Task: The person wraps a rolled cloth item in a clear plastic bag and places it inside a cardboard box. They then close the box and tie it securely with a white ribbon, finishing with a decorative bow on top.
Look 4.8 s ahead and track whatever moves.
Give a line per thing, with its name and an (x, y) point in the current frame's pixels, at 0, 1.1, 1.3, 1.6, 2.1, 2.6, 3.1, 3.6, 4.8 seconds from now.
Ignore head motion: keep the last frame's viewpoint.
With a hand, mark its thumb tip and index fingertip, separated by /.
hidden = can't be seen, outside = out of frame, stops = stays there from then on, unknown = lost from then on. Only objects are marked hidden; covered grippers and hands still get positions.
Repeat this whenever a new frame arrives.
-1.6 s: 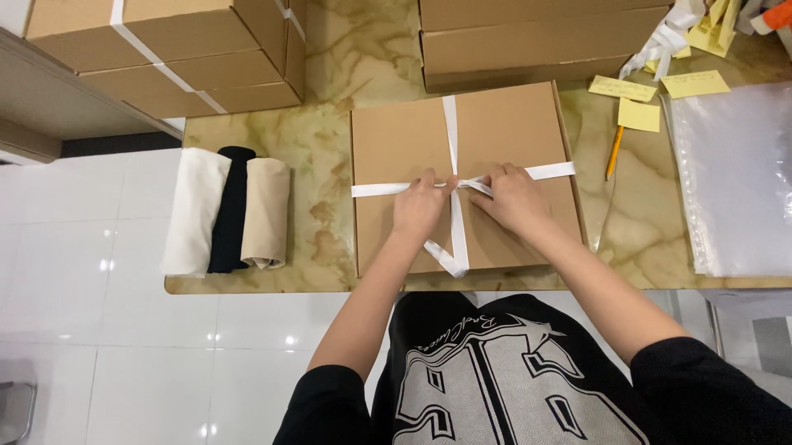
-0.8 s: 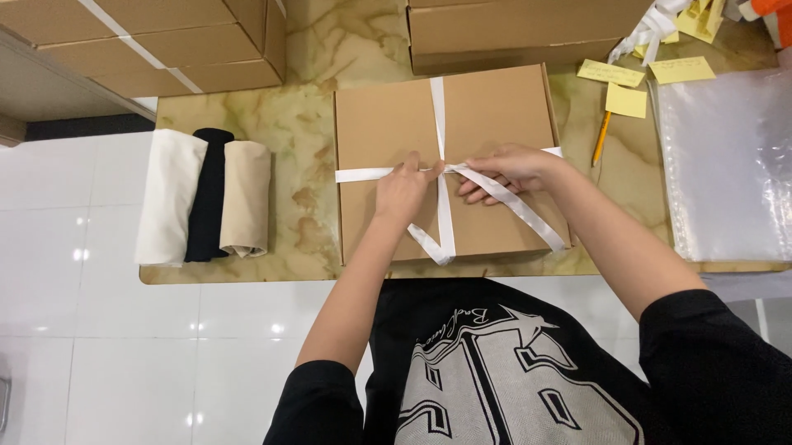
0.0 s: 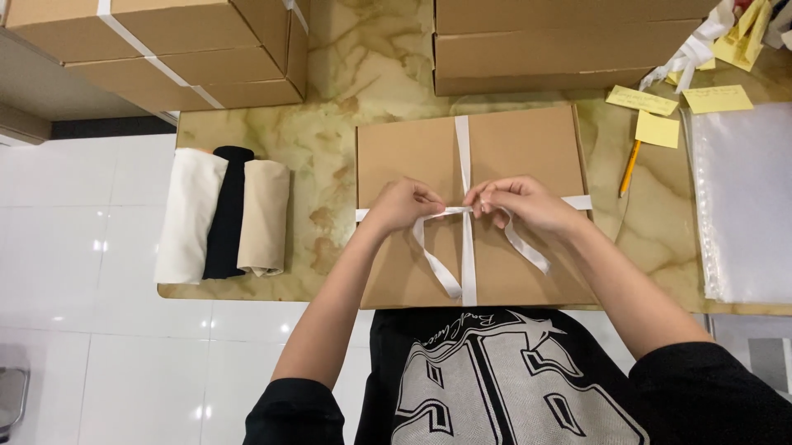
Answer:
left hand: (441, 211)/(444, 206) (469, 199)/(476, 206) (476, 193)/(483, 197) (475, 198)/(481, 198) (464, 190)/(471, 204) (464, 186)/(469, 194) (462, 205)/(472, 191) (468, 201)/(476, 190) (475, 210)/(482, 204)
right hand: (482, 197)/(484, 214) (478, 218)/(479, 236) (492, 204)/(487, 222) (498, 199)/(488, 220) (497, 213)/(486, 216) (489, 201)/(478, 199) (472, 203)/(462, 193) (474, 209)/(458, 195) (489, 197)/(487, 178)

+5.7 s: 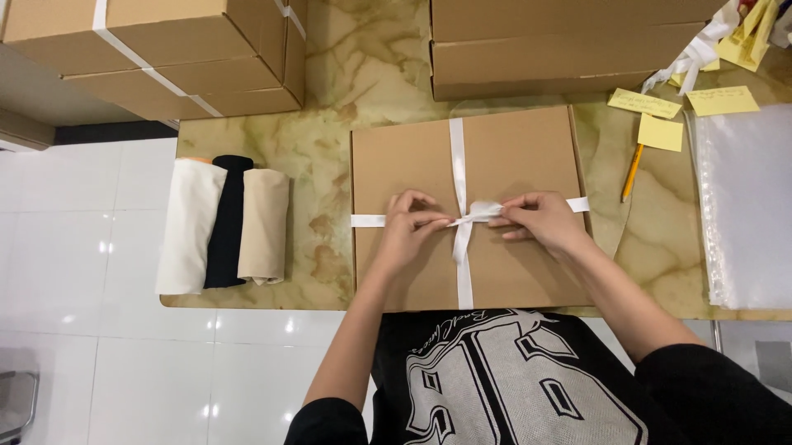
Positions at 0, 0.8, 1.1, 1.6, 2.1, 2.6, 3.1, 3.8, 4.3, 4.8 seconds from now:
left hand: (450, 224)/(451, 217) (469, 218)/(465, 209) (462, 210)/(459, 211) (464, 204)/(456, 204) (452, 219)/(447, 217) (464, 224)/(458, 216) (458, 215)/(461, 212) (460, 236)/(449, 223) (442, 244)/(450, 235) (411, 241)/(420, 239)
right hand: (500, 217)/(497, 211) (480, 201)/(477, 197) (482, 213)/(472, 189) (481, 219)/(480, 215) (488, 204)/(485, 184) (479, 212)/(474, 203) (480, 220)/(479, 215) (475, 232)/(475, 228) (480, 233)/(479, 230) (490, 245)/(490, 243)

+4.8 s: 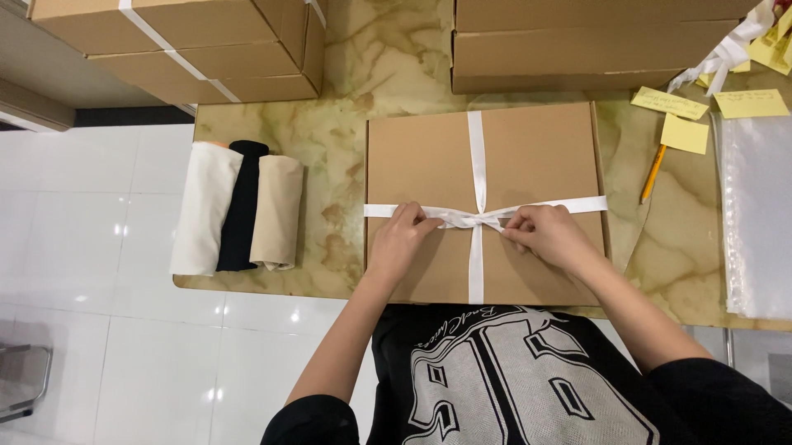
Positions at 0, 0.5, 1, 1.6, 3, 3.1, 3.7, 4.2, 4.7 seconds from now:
left hand: (427, 229)/(437, 228) (418, 228)/(425, 227) (481, 238)/(466, 220) (465, 216)/(464, 211) (440, 205)/(436, 203) (442, 202)/(437, 197) (464, 219)/(467, 207) (458, 209)/(464, 205) (461, 203)/(466, 202)
right hand: (508, 237)/(508, 235) (524, 247)/(531, 246) (489, 196)/(487, 181) (497, 203)/(498, 198) (521, 209)/(521, 209) (522, 202)/(525, 198) (497, 222)/(493, 210) (491, 210)/(497, 217) (489, 227)/(494, 229)

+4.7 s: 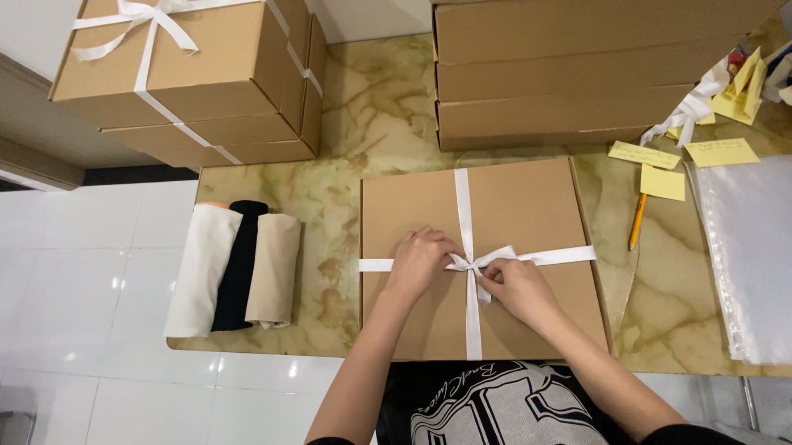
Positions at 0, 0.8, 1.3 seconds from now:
left hand: (451, 259)/(456, 257) (461, 260)/(457, 230) (463, 290)/(467, 289)
right hand: (480, 282)/(485, 283) (471, 262)/(472, 259) (470, 256)/(480, 263)

